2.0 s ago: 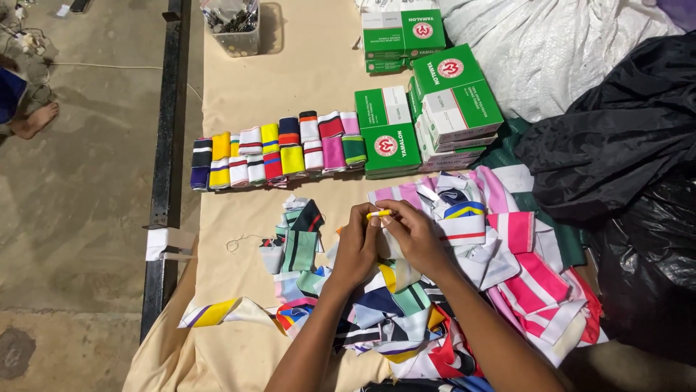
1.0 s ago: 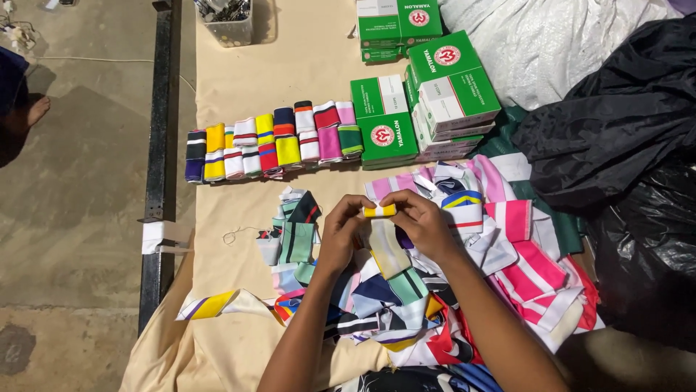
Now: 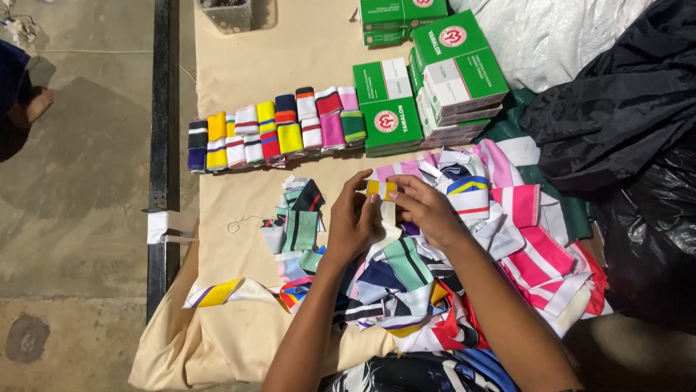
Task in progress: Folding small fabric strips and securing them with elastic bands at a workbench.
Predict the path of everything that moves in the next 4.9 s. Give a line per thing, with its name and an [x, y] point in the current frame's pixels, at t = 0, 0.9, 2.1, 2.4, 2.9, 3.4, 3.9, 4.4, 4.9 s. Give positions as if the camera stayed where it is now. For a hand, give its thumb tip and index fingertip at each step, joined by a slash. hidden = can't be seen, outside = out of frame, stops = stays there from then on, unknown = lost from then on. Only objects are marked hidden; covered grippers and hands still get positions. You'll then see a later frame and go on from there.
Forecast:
left hand: [373, 196]/[369, 169] [378, 201]/[381, 186] [375, 198]/[372, 187] [375, 201]/[372, 186] [364, 188]/[371, 176] [371, 194]/[369, 191] [379, 193]/[377, 192] [378, 194]/[372, 190] [365, 195]/[372, 184]
right hand: [388, 194]/[386, 180] [396, 197]/[389, 186] [388, 202]/[384, 185] [396, 196]/[391, 183] [401, 197]/[389, 187] [391, 195]/[388, 186] [394, 192]/[386, 185] [396, 192]/[390, 180] [404, 193]/[395, 182]

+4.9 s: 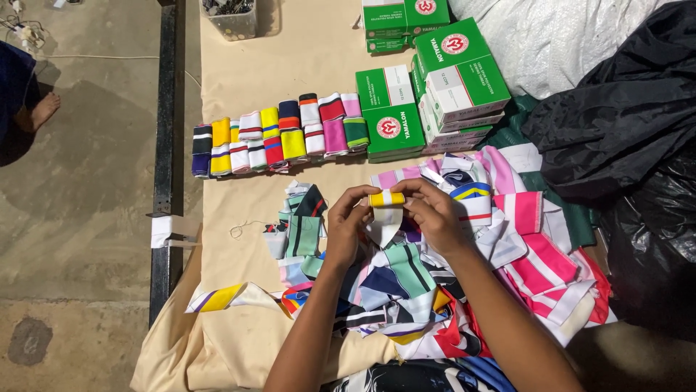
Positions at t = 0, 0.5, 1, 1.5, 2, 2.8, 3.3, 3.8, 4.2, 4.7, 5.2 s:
yellow and white fabric strip: [386, 199] [380, 197] [379, 196] [378, 192] [385, 204] [379, 196] [379, 192] [386, 199] [380, 200] [382, 198] [330, 172]
left hand: [366, 199]/[374, 189] [374, 198]/[376, 191] [372, 198]/[372, 195] [370, 198]/[368, 191] [363, 204]/[375, 197] [379, 203]/[379, 195] [381, 199]/[380, 188] [369, 214]/[381, 197] [382, 206]/[377, 190] [387, 204]/[383, 197] [326, 178]/[328, 175]
right hand: [405, 198]/[396, 187] [395, 198]/[392, 177] [397, 197]/[386, 191] [393, 201]/[388, 185] [406, 198]/[393, 189] [389, 201]/[382, 195] [391, 199]/[387, 186] [400, 198]/[391, 189] [395, 205]/[387, 200] [396, 197]/[399, 176] [401, 191]/[398, 175]

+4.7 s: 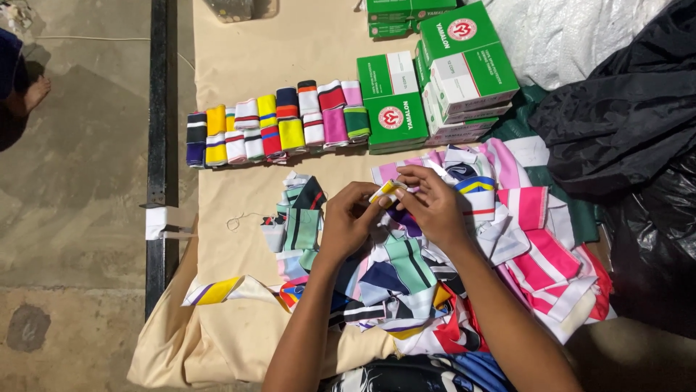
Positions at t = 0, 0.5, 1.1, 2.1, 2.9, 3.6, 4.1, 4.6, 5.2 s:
yellow and white fabric strip: [384, 193] [329, 165] [251, 137] [250, 143] stops
orange and white fabric strip: hidden [356, 214] [356, 214] [360, 214] [382, 201] [402, 203] [356, 165] [348, 177] [348, 177]
mint green striped fabric strip: [409, 264] [409, 264] [409, 264] [409, 264] [409, 264] [409, 264] [383, 230] [363, 205] [345, 183]
bunch of multicolored fabric strips: [382, 282] [382, 282] [382, 282] [382, 282] [382, 282] [384, 274] [372, 236] [374, 225] [368, 216]
left hand: [388, 199]/[384, 191] [326, 171]/[328, 168] [245, 140]/[240, 132] [314, 176]/[319, 168] [355, 189]/[360, 193] [385, 257]/[411, 206] [373, 213]/[369, 183] [361, 217]/[354, 208] [364, 213]/[338, 171]
right hand: [397, 191]/[400, 169] [403, 185]/[399, 168] [399, 188]/[395, 171] [371, 235]/[365, 222] [406, 180]/[402, 177] [412, 180]/[409, 180] [399, 250]/[384, 234] [392, 227]/[386, 196] [397, 226]/[374, 216]

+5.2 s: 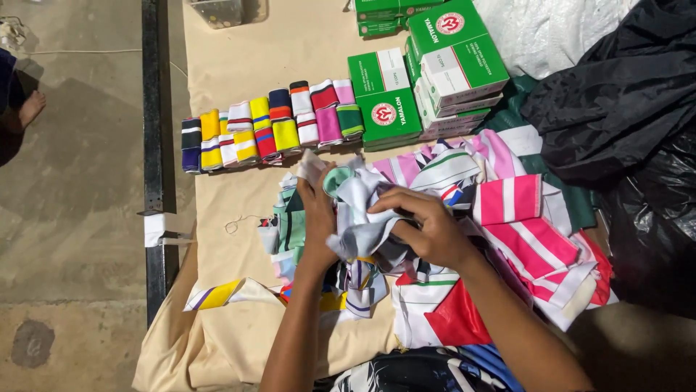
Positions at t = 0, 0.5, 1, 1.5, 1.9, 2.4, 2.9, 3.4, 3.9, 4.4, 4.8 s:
white fabric strip with dark stripe: [364, 226] [407, 210] [390, 213] [397, 202] [369, 217] [379, 181] [347, 165] [354, 169] [395, 197] [390, 195] [379, 184]
mint green striped fabric strip: [339, 180] hidden hidden hidden hidden hidden [366, 233] [370, 224] stops
bunch of multicolored fabric strips: [364, 212] [374, 229] [380, 250] stops
left hand: [361, 210]/[333, 169] [363, 202]/[367, 181] [366, 238]/[371, 229] [388, 207]/[394, 197] [342, 200]/[358, 185] [350, 209]/[344, 164] [324, 178]/[317, 152] [335, 186]/[325, 154] [364, 187]/[368, 177] [387, 208]/[385, 184] [373, 188]/[370, 181]
right hand: [394, 221]/[370, 212] [402, 211]/[426, 212] [419, 206]/[425, 204] [402, 188]/[400, 178] [411, 199]/[406, 194] [393, 184]/[396, 156] [367, 218]/[365, 223] [371, 205]/[375, 199] [406, 189]/[407, 174] [388, 200]/[386, 178] [387, 180]/[393, 152]

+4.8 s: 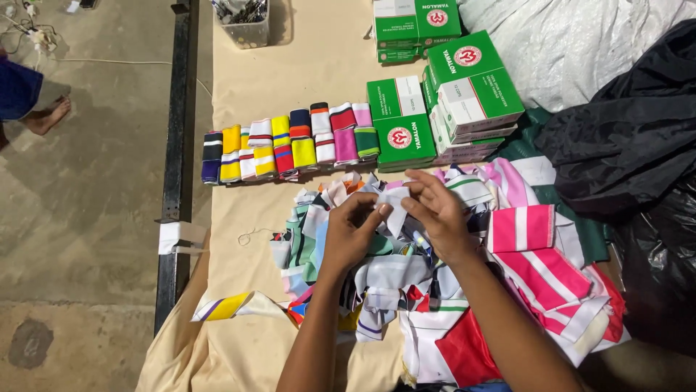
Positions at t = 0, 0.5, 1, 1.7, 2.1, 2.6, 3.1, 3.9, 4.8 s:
white fabric strip with dark stripe: [394, 205] [389, 190] [397, 204] [395, 201] [400, 197] [387, 196] [387, 196] [392, 200] [394, 200]
right hand: [402, 201]/[408, 173] [403, 203]/[400, 194] [417, 204]/[401, 203] [400, 209]/[400, 198] [406, 202]/[407, 196] [416, 204]/[397, 193] [404, 204]/[399, 197] [405, 202]/[406, 193] [406, 203]/[403, 199]

